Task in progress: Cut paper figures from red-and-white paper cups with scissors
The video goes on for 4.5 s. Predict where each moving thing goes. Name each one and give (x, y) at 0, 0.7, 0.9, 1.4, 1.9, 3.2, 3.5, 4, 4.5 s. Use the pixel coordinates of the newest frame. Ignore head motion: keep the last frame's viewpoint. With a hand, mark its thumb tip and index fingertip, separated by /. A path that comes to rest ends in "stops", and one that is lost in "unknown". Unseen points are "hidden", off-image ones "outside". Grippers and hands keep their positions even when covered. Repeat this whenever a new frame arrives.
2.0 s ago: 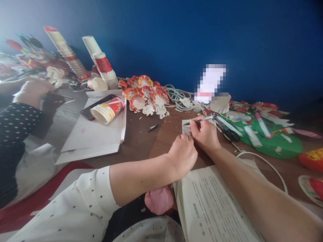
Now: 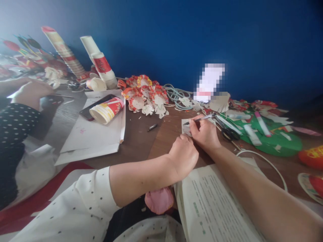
black and clear pen: (200, 120) (204, 124) (199, 127) (200, 119) (198, 122) (212, 124) (226, 119) (211, 127) (201, 134)
square piece of paper cup: (187, 127) (189, 127) (189, 127) (195, 120) (193, 122) (189, 136) (190, 137) (192, 138) (188, 135)
white cut-out paper figure: hidden hidden hidden hidden hidden (207, 127) (204, 125) (192, 135) (190, 136)
left hand: (190, 153)/(186, 151) (189, 155)/(186, 150) (190, 154)/(186, 151) (183, 123)/(180, 123) (187, 123)/(187, 129) (180, 134)/(179, 139) (182, 132)/(177, 138) (181, 137)/(182, 140) (180, 161)/(182, 157)
right hand: (190, 120)/(191, 122) (199, 118)/(198, 113) (192, 125)/(195, 117) (201, 118)/(204, 111) (199, 119)/(201, 114) (207, 126)/(212, 122) (207, 121)/(211, 118) (196, 129)/(199, 128) (194, 132)/(195, 131)

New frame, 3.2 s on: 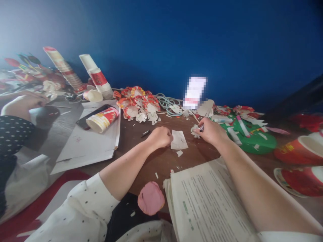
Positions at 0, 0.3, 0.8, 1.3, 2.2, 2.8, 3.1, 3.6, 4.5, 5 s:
black and clear pen: (200, 128) (209, 123) (196, 131) (189, 138) (186, 139) (186, 139) (186, 136) (186, 137) (190, 135) (194, 134)
white cut-out paper figure: (195, 131) (192, 129) (180, 139) (179, 140) (179, 139) (179, 136) (179, 137) (178, 137) (180, 139) (180, 139)
left hand: (171, 138)/(170, 143) (172, 137)/(168, 142) (171, 141)/(172, 144) (171, 164)/(173, 160) (173, 162)/(175, 160) (178, 155)/(176, 154) (184, 152)/(181, 152) (178, 153)/(180, 146) stops
right hand: (196, 130)/(199, 126) (194, 125)/(197, 123) (184, 134)/(186, 132) (183, 136)/(184, 135) (182, 136)/(181, 133) (181, 135)/(181, 133) (183, 135)/(182, 134) (182, 135)/(181, 132) (185, 136)/(184, 133) (186, 134)/(186, 131)

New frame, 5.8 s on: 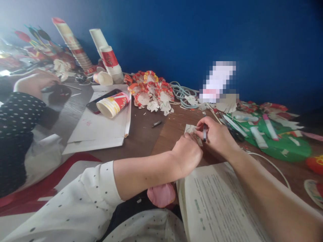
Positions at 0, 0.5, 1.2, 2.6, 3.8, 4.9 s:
black and clear pen: (204, 134) (204, 134) (203, 135) (211, 131) (214, 134) (214, 135)
left hand: (191, 150)/(193, 142) (192, 150)/(194, 140) (197, 154)/(194, 146) (192, 155)/(190, 152) (193, 154)/(189, 150) (194, 151)/(193, 143)
right hand: (197, 131)/(197, 128) (196, 131)/(197, 128) (196, 131)/(196, 129) (202, 132)/(203, 129) (203, 132)/(205, 130) (202, 135)/(201, 134)

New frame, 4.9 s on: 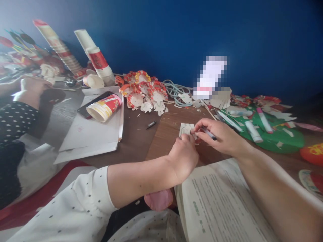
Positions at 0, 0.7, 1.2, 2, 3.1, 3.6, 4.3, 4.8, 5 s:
black and clear pen: (208, 133) (213, 129) (205, 130) (202, 132) (201, 132) (208, 125) (203, 125) stops
left hand: (190, 150)/(189, 142) (189, 153)/(186, 148) (188, 156)/(185, 153) (189, 155)/(185, 151) (189, 156)/(186, 151) (189, 157)/(186, 154) (192, 154)/(188, 151) (193, 154)/(189, 149) (192, 154)/(189, 148)
right hand: (196, 133)/(196, 133) (198, 129)/(198, 128) (193, 128)/(196, 127) (194, 129)/(194, 127) (193, 129)/(193, 128) (198, 121)/(193, 115) (190, 125)/(191, 126) (189, 126)/(189, 127) (189, 126)/(188, 127)

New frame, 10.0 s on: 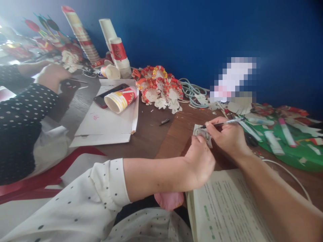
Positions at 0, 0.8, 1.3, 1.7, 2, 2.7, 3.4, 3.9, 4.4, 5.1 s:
square piece of paper cup: (201, 134) (202, 135) (202, 134) (207, 123) (215, 115) (203, 111) (203, 112) (201, 113) (199, 112) (197, 107)
white cut-out paper figure: (202, 134) (203, 135) (203, 134) (210, 124) (219, 116) (214, 121) (216, 129) (216, 129) (216, 129) hidden
black-handled scissors: (249, 137) (249, 137) (249, 137) (249, 137) (249, 137) (249, 137) (242, 130) (242, 127) (236, 111) (218, 124)
left hand: (205, 159)/(203, 149) (203, 161)/(199, 153) (201, 157)/(201, 147) (203, 141)/(206, 139) (202, 111)/(201, 112) (197, 109)/(196, 112) (199, 111)/(196, 111) (202, 111)/(196, 105) (199, 109)/(196, 106) (199, 104)/(192, 102)
right hand: (208, 123)/(208, 126) (223, 124)/(216, 113) (205, 133)/(210, 124) (211, 127)/(217, 119) (224, 115)/(226, 112) (220, 123)/(218, 118) (247, 135)/(247, 132) (240, 135)/(243, 132) (232, 117)/(228, 108) (214, 125)/(211, 125)

